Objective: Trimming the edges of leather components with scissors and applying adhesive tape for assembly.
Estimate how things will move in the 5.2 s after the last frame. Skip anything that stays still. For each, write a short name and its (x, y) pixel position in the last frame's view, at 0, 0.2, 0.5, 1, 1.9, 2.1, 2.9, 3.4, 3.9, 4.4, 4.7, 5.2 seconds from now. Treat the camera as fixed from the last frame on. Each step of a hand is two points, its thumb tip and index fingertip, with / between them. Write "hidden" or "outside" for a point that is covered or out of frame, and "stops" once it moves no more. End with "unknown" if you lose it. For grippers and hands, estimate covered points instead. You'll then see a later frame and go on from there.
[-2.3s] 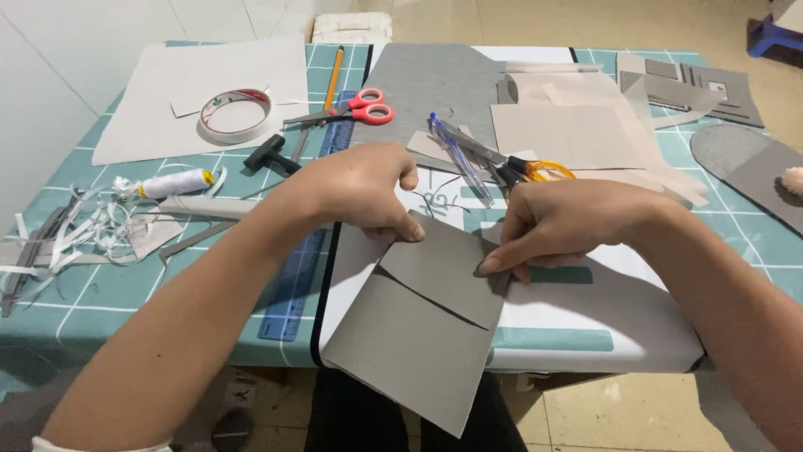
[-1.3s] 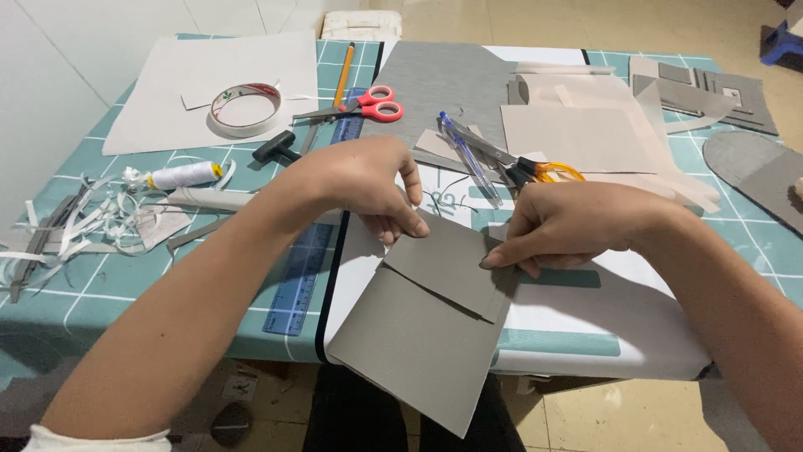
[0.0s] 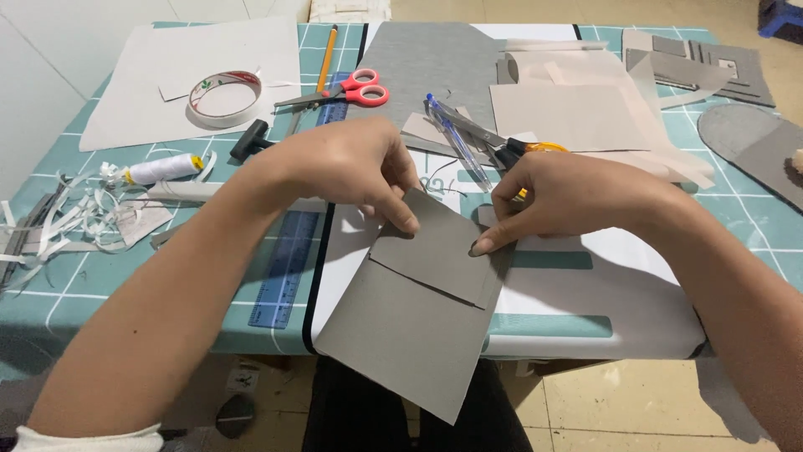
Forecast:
large grey leather piece: (408, 324) (404, 313) (414, 290) (419, 289) (417, 259) (415, 257) (418, 215) (478, 140) (477, 106) stops
small grey leather piece: (439, 251) (437, 242) (443, 215) (447, 217) (454, 198) (453, 193) (449, 154) (450, 104) (495, 226) (497, 214) (506, 212) (523, 175)
left hand: (410, 230)/(415, 207) (427, 213)/(430, 196) (431, 179)/(388, 174) (431, 185)/(408, 175) (441, 146)/(448, 145) (441, 148)/(446, 143) (430, 124)/(413, 142) (415, 81)/(401, 94) (468, 179)/(477, 180) (467, 177)/(477, 159) (467, 161)/(469, 175) (457, 173)/(460, 176)
right hand: (490, 247)/(508, 240) (484, 250)/(494, 234) (480, 242)/(545, 229) (485, 242)/(545, 229) (485, 219)/(540, 225) (481, 214)/(542, 223) (481, 169)/(522, 193) (529, 93)/(558, 133) (520, 82)/(468, 170) (460, 135)/(422, 196) (483, 134)/(430, 203) (515, 93)/(445, 177)

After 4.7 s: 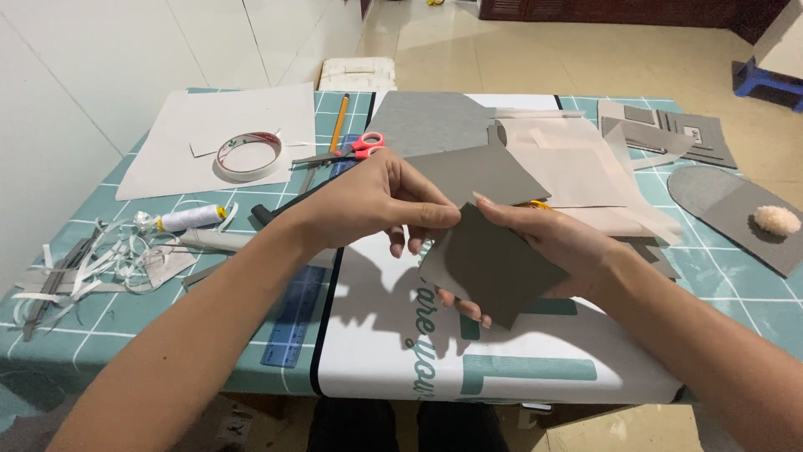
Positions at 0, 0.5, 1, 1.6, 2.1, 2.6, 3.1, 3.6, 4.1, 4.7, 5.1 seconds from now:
small grey leather piece: (492, 265) (505, 233) (497, 243) (494, 245) (480, 241) (453, 208) (454, 216) (454, 232) (446, 227) stops
left hand: (457, 221)/(460, 231) (449, 231)/(452, 232) (439, 231)/(449, 223) (454, 221)/(456, 208) (447, 216)/(448, 202) (429, 190)/(419, 196) (414, 220)/(415, 217) (415, 221)/(420, 212) (407, 213)/(412, 204) (412, 214)/(416, 207) (410, 218)/(413, 211)
right hand: (471, 199)/(426, 255) (496, 167)/(438, 234) (453, 168)/(448, 243) (436, 200)/(434, 245) (435, 234)/(439, 252) (464, 214)/(465, 231) (476, 224)/(470, 228) (473, 237)/(466, 233) (487, 233)/(481, 221) (486, 235)/(481, 208) (488, 230)/(483, 216)

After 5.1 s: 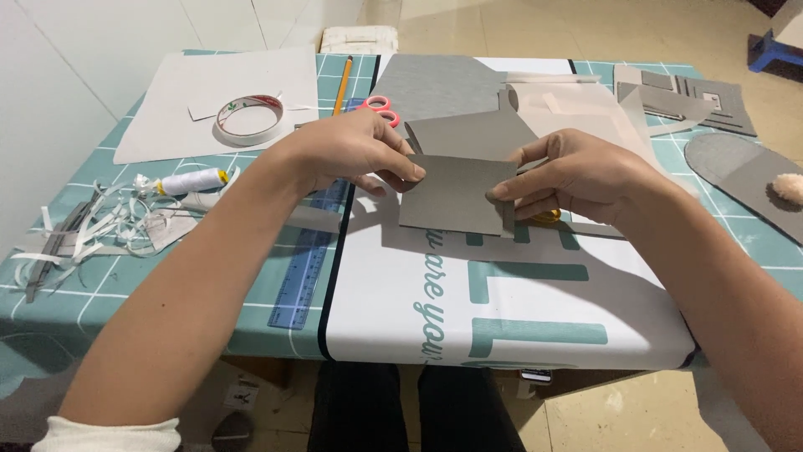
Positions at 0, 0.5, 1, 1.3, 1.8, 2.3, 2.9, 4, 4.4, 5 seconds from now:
small grey leather piece: (455, 195) (459, 187) (463, 178) (463, 182) (461, 187) (455, 198) (430, 168) (315, 105) stops
medium grey leather rectangle: (508, 220) (510, 214) (515, 211) (515, 213) (513, 219) (505, 231) (441, 242) (434, 272) stops
long pale grey strip: (314, 220) (314, 220) (314, 220) (314, 220) (314, 220) (314, 220) (314, 220) (314, 220) (314, 220) (256, 169)
left hand: (419, 180)/(422, 174) (424, 169)/(425, 166) (428, 162)/(429, 153) (435, 160)/(418, 163) (433, 165)/(415, 168) (427, 176)/(411, 171) (397, 147)/(398, 140) outside (250, 240)/(246, 204) (242, 205)/(254, 177)
right hand: (499, 193)/(494, 180) (503, 184)/(499, 171) (513, 180)/(509, 166) (516, 179)/(521, 161) (511, 183)/(517, 169) (502, 197)/(509, 192) (496, 223)/(482, 220) (515, 133)/(529, 126) (554, 98)/(553, 66) (521, 159)/(501, 125)

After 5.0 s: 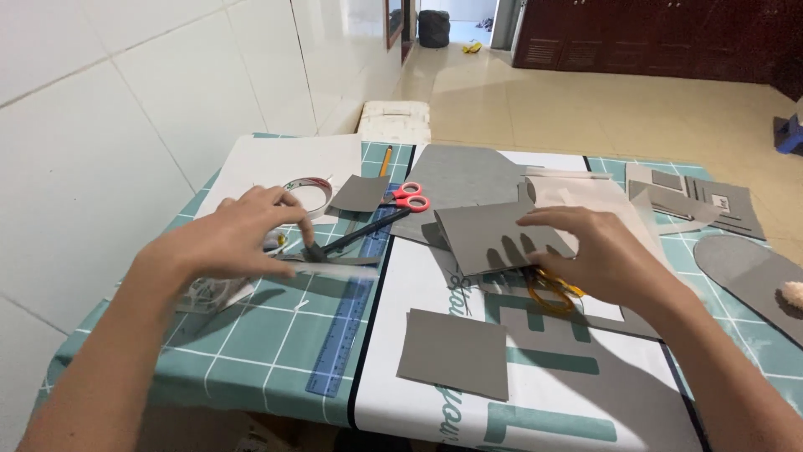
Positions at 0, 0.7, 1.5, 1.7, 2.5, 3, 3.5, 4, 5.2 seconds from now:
large grey leather piece: (499, 236) (499, 232) (477, 224) stops
orange-handled scissors: (540, 280) (533, 272) (559, 261) (571, 254) (526, 250) (574, 241) (575, 261) (523, 285) (524, 257)
roll of white tape: (306, 197) (306, 197) (319, 194) (318, 154) (497, 244) (504, 233) (500, 249) (493, 257) (486, 251)
long pale grey strip: (320, 269) (299, 284) stops
left hand: (293, 279)/(305, 255) (458, 264)/(478, 247) (311, 201)/(305, 215) (326, 169)/(321, 150) (483, 258)/(486, 264) (470, 239)/(470, 260) (482, 246)/(485, 265) (480, 258)/(498, 258) (477, 255)/(490, 240)
right hand: (536, 256)/(519, 224) (543, 285)/(543, 271) (591, 286)/(566, 244) (579, 278)/(544, 225) (510, 250)/(525, 228) (531, 228)/(555, 216) (513, 255)/(532, 246) (503, 270)/(504, 245) (512, 255)/(514, 234)

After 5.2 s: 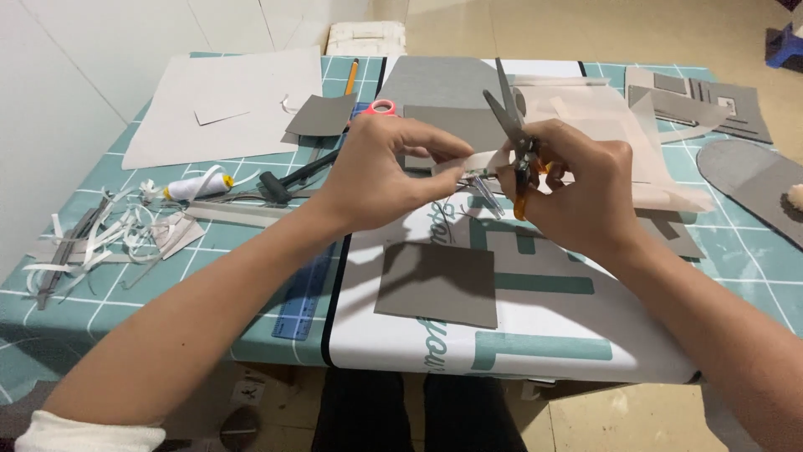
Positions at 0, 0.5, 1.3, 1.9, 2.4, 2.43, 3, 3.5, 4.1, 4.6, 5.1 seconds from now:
orange-handled scissors: (522, 151) (525, 155) (505, 155) (506, 158) (498, 165) (498, 165) (522, 141) (526, 140) (518, 174) (532, 201) (547, 217)
roll of white tape: (472, 164) (478, 166) (461, 178) (459, 179) (455, 181) (455, 181) (478, 169) (490, 201) (469, 145) (501, 141) (500, 189)
left hand: (461, 169)/(477, 149) (458, 172)/(479, 155) (478, 178)/(481, 165) (485, 201)/(475, 181) (478, 199)/(475, 181) (476, 197)/(474, 180) (464, 171)/(488, 146) (486, 212)/(512, 156) (466, 157)/(453, 116) (443, 134)/(437, 132) (440, 186)/(441, 191)
right hand: (501, 169)/(504, 142) (512, 174)/(509, 134) (510, 185)/(501, 138) (508, 190)/(499, 146) (506, 194)/(490, 151) (506, 194)/(490, 151) (527, 178)/(513, 130) (500, 187)/(490, 149) (466, 209)/(486, 167) (498, 195)/(502, 165) (543, 238)/(530, 212)

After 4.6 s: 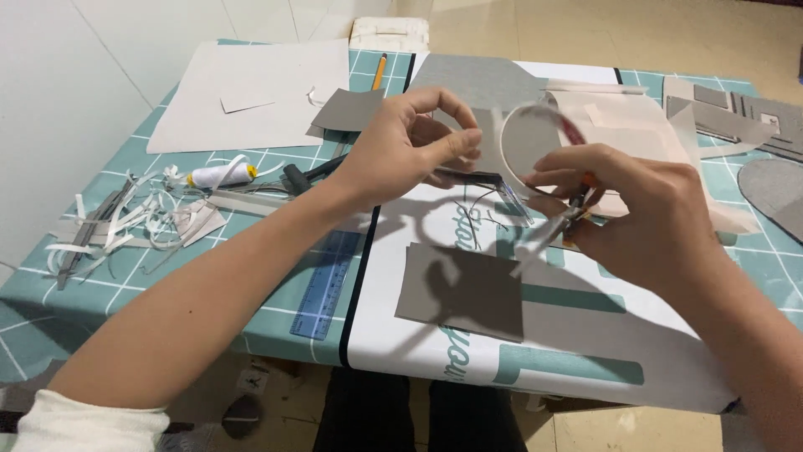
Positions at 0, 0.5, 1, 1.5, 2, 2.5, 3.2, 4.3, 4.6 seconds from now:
orange-handled scissors: (571, 213) (580, 230) (555, 237) (530, 225) (532, 228) (530, 227) (634, 144) (599, 180) (588, 196)
roll of white tape: (542, 148) (532, 198) (515, 221) (530, 220) (530, 221) (528, 221) (543, 163) (485, 156) (480, 184)
left hand: (482, 138)/(474, 135) (473, 192)/(472, 196) (438, 223)/(439, 236) (407, 229)/(406, 241) (403, 230)/(402, 241) (403, 230)/(402, 240) (536, 191)/(528, 112) (486, 175)/(488, 106) (484, 202)/(505, 143)
right hand: (533, 204)/(541, 174) (574, 252)/(562, 224) (548, 267)/(535, 241) (525, 256)/(516, 222) (520, 259)/(509, 226) (519, 260)/(515, 237) (553, 154)/(583, 153) (575, 227)/(569, 167) (575, 236)/(555, 186)

